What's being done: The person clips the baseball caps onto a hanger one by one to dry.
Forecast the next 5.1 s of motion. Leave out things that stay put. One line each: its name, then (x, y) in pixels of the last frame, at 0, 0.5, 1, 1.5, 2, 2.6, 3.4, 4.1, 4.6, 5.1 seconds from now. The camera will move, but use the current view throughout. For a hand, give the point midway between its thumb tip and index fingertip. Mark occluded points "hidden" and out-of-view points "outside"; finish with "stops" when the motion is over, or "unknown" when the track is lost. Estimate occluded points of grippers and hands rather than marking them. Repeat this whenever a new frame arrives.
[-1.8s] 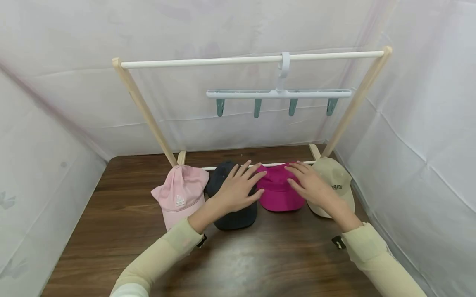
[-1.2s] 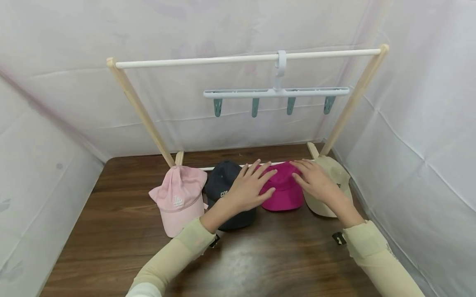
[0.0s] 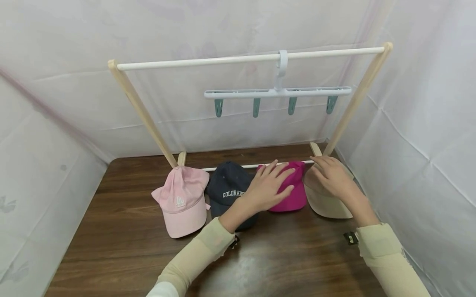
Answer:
left hand: (288, 179) (293, 178) (301, 177) (307, 176) unknown
right hand: (307, 164) (314, 162) (320, 162) (320, 161) (326, 162) (330, 162) (331, 163) (332, 161) (331, 155) (331, 151)

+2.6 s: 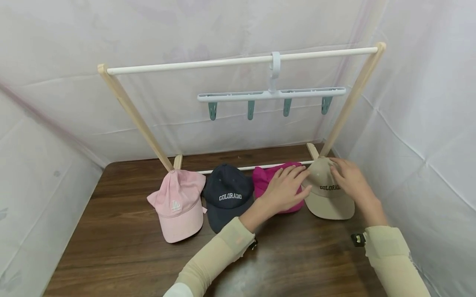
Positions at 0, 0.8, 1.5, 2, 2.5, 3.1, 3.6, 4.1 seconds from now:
left hand: (305, 180) (306, 178) (313, 174) (310, 167) (306, 169) (308, 164) (310, 167) (313, 166)
right hand: (326, 163) (327, 163) (328, 161) (327, 155) (328, 152) (328, 152) (321, 157) (321, 160)

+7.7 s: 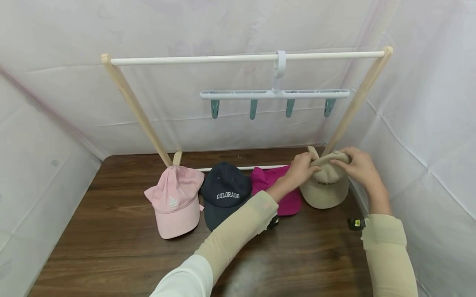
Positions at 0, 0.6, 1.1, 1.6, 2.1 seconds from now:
beige Colorado baseball cap: (326, 180) (324, 173) (321, 166) (318, 158) (317, 153)
left hand: (315, 167) (314, 158) (312, 150) (312, 137) (314, 128)
right hand: (329, 158) (330, 151) (330, 143) (329, 136) (330, 131)

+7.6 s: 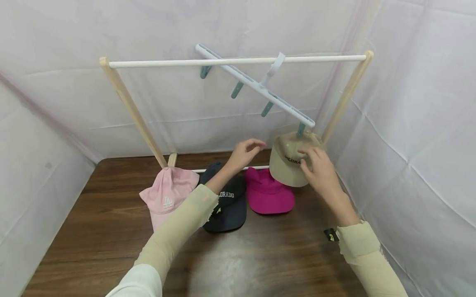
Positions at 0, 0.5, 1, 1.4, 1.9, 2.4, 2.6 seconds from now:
left hand: (257, 146) (255, 152) (254, 156) (251, 160) (252, 162) (250, 164) (249, 165)
right hand: (295, 155) (286, 160) (273, 166) (262, 171) (256, 171) stops

